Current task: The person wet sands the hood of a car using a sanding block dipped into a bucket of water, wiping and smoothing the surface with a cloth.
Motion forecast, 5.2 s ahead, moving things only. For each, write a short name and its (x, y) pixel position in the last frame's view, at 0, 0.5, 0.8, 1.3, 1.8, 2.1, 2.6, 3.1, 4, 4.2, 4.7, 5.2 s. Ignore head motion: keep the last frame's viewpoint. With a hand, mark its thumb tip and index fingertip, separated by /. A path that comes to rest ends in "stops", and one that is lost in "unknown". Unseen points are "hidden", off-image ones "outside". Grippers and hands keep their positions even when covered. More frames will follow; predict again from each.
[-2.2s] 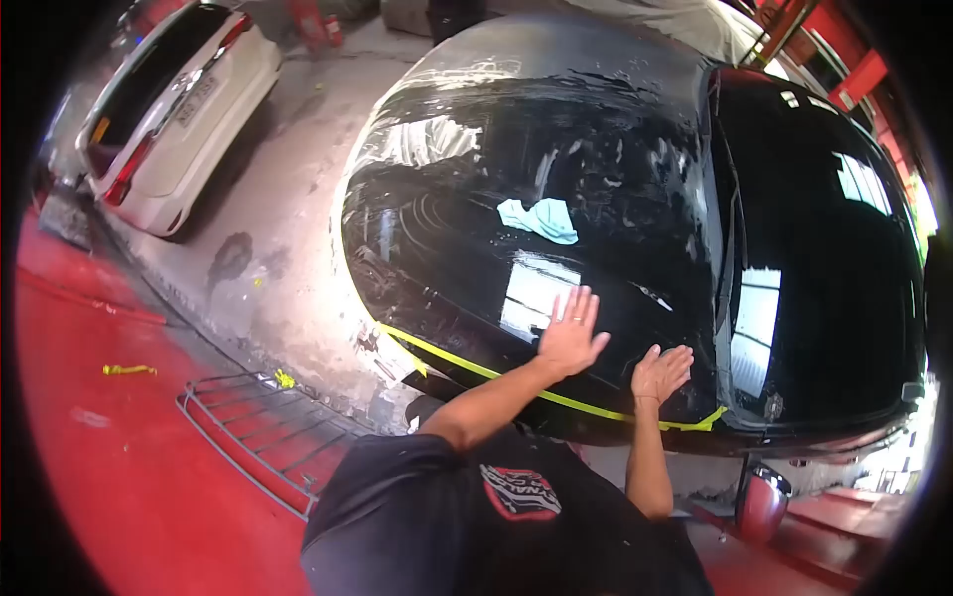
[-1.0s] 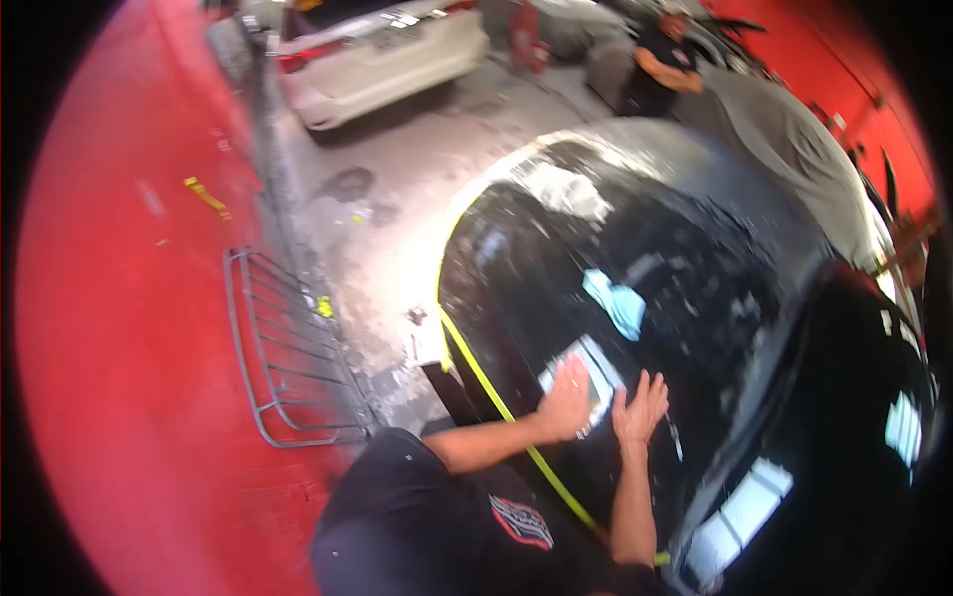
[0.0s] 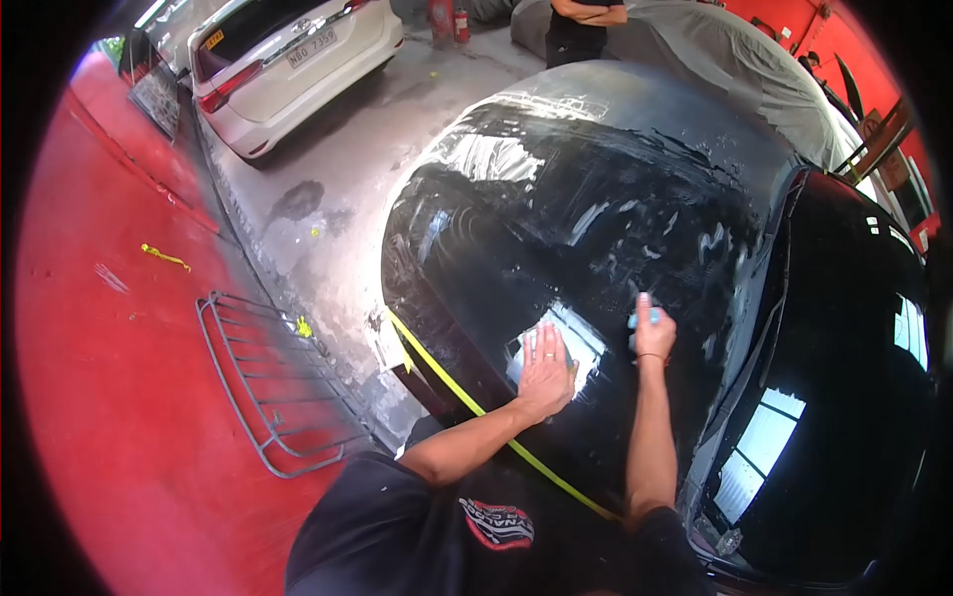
light blue cloth: (643, 317) (676, 327) (675, 325) (674, 321) (676, 321) (676, 318) (674, 318) (675, 321) (657, 302) (658, 303) stops
grey sanding block: (545, 358) (567, 353) hidden hidden hidden (459, 231) hidden hidden hidden hidden hidden hidden
left hand: (575, 363)/(554, 329) (588, 382)/(589, 341) (481, 211)/(468, 215) (504, 228)/(493, 230) (480, 281)/(466, 271) (472, 237)/(463, 237) (499, 226)/(486, 222) (465, 250)/(452, 251) (421, 210)/(410, 213) (415, 196)/(413, 198) (413, 183)/(408, 179) (425, 173)/(416, 169)
right hand: (639, 296)/(636, 317) (683, 310)/(683, 318) (686, 301)/(686, 312) (687, 299)/(686, 307) (688, 299)/(687, 307) (685, 301)/(686, 308) (686, 300)/(686, 308) (686, 299)/(685, 307) (616, 307)/(638, 284) unknown

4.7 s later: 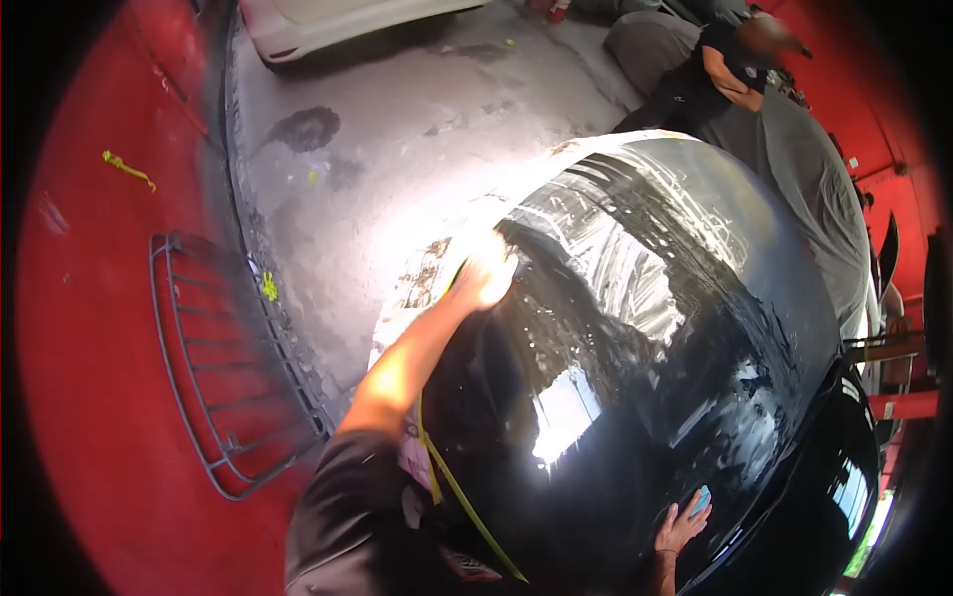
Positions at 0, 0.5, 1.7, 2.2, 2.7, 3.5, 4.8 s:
left hand: (512, 258)/(501, 239) (531, 244)/(513, 223) (572, 337)/(570, 308) (531, 266)/(520, 260) (501, 274)/(484, 266) (537, 250)/(529, 244) (585, 383)/(581, 356)

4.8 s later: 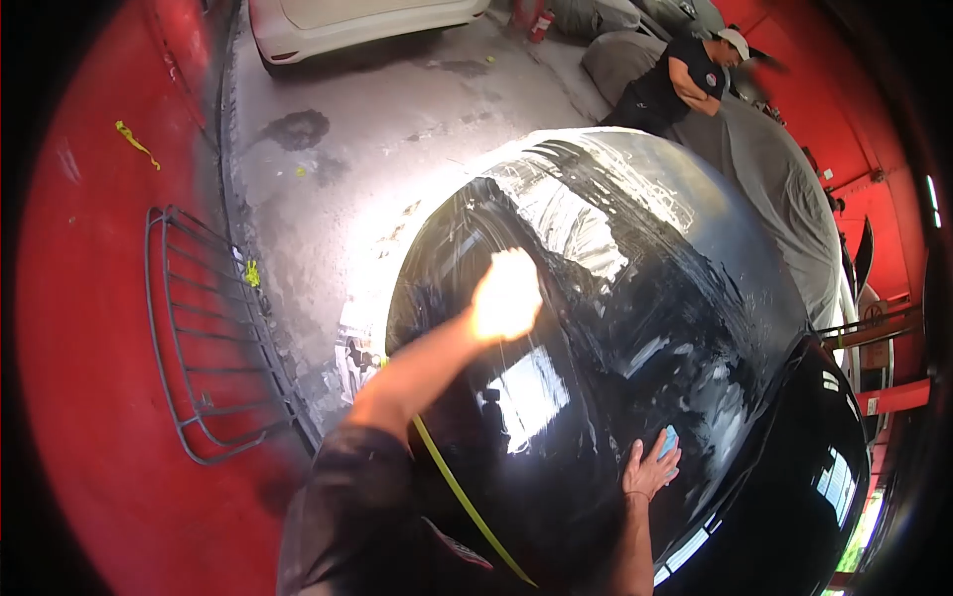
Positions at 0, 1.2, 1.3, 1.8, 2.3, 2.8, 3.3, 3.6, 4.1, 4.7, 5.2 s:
light blue cloth: (667, 443) (668, 442) (668, 441) (670, 446) (669, 446) (669, 444) (667, 445) (666, 446) (614, 481) outside hidden
grey sanding block: hidden (430, 269) (425, 274) (403, 301) hidden hidden hidden (571, 372) (607, 479) outside (429, 546)
left hand: (529, 294)/(525, 270) (444, 266)/(430, 266) (435, 320)/(420, 307) (417, 309)/(405, 286) (462, 268)/(453, 242) (505, 232)/(502, 208) (511, 191)/(496, 198) (581, 402)/(586, 360) (618, 464)/(609, 454) (598, 489)/(622, 461) (605, 486)/(622, 466)

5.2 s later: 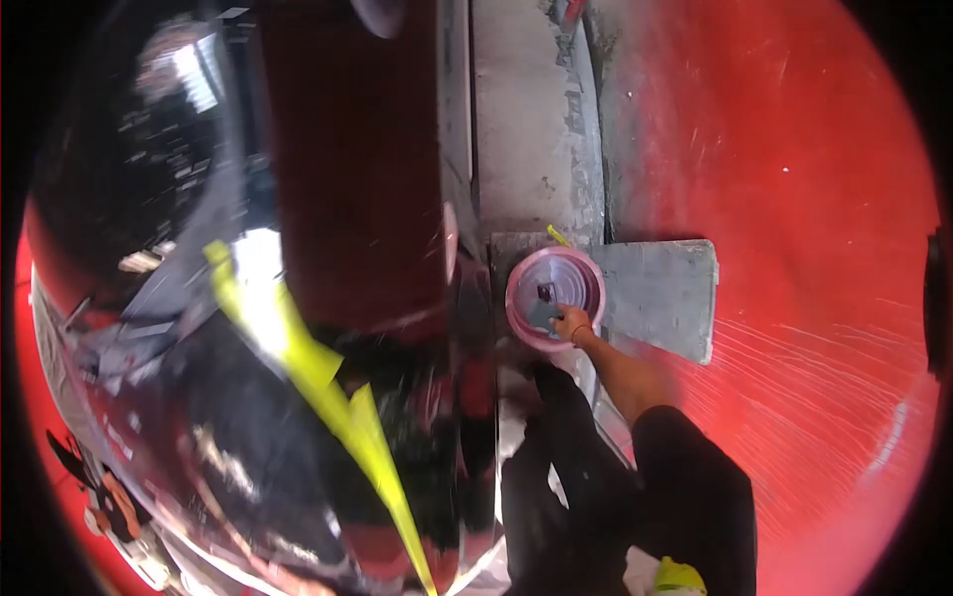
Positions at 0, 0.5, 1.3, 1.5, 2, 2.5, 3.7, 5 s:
light blue cloth: hidden hidden (268, 552) (246, 573) (208, 551) (254, 585) outside outside
grey sanding block: (545, 316) (492, 361) (196, 567) (211, 591) (129, 497) (184, 438) (173, 469) outside
left hand: (265, 555)/(244, 541) (252, 511)/(225, 504) (274, 561)/(250, 556) (269, 567)/(250, 563) (222, 553)/(207, 549) (248, 562)/(235, 568) outside outside
right hand: (549, 320)/(552, 306) (541, 307)/(545, 301) (222, 585)/(193, 558) (215, 595)/(198, 575) (141, 505)/(130, 493) (231, 480)/(175, 434) (225, 490)/(190, 476) outside

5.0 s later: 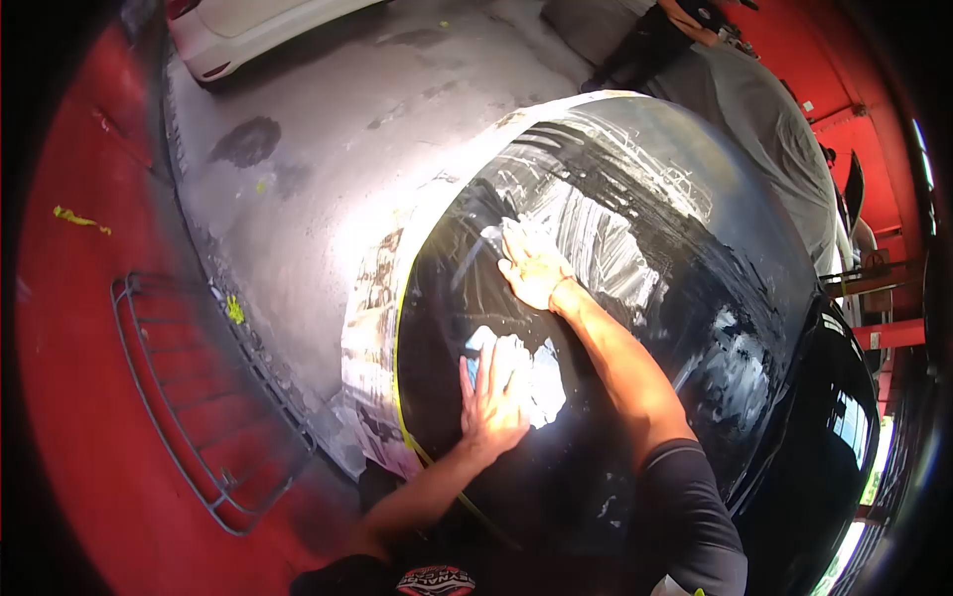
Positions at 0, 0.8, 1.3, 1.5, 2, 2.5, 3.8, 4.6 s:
light blue cloth: (485, 358) (473, 316) stops
grey sanding block: (515, 243) (522, 216) (511, 187) (514, 155) (441, 237) (539, 202) (565, 150) (622, 185)
left hand: (525, 392)/(519, 356) (503, 351)/(501, 318) stops
right hand: (504, 269)/(509, 236) (513, 225)/(520, 197) (502, 197)/(513, 178) (504, 177)/(509, 156) (449, 228)/(451, 204) (532, 218)/(536, 192) (533, 161)/(547, 151) (592, 196)/(608, 179)

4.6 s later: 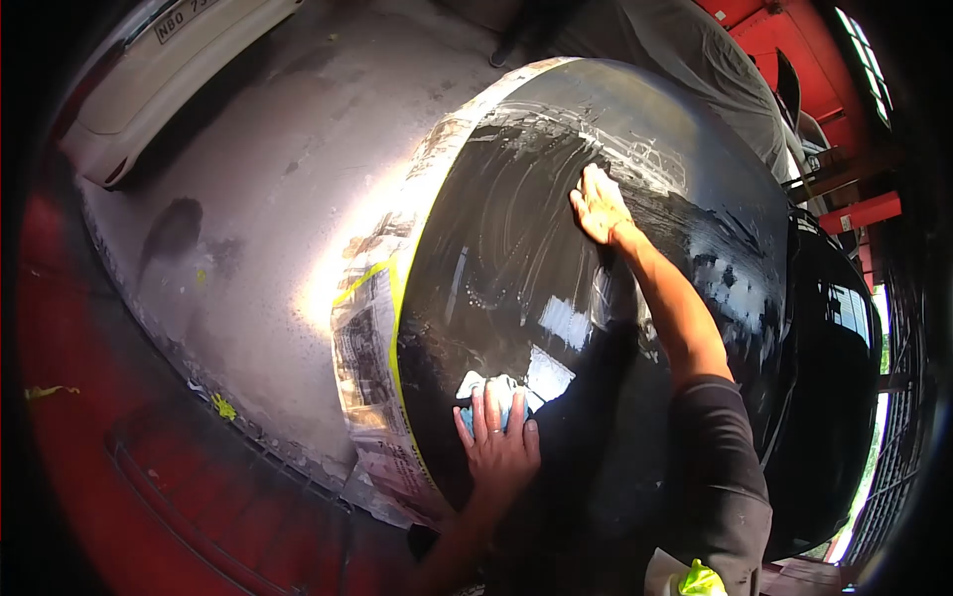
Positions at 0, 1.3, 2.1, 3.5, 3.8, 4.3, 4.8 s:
light blue cloth: (494, 401) (486, 398) (495, 400) (484, 374) (500, 347) (524, 304) (530, 304)
grey sanding block: (596, 185) (599, 235) (604, 176) (637, 313) (660, 341) (642, 358) (622, 376)
left hand: (529, 423)/(515, 393) (530, 429)/(515, 393) (531, 425)/(515, 392) (500, 375)/(482, 369) (689, 340)/(668, 345) (556, 327)/(545, 308) (556, 300)/(520, 268)
right hand: (567, 207)/(578, 181) (572, 259)/(586, 227) (587, 177)/(597, 167) (607, 330)/(622, 295) (621, 355)/(639, 325) (584, 428)/(600, 386) (611, 393)/(618, 350)

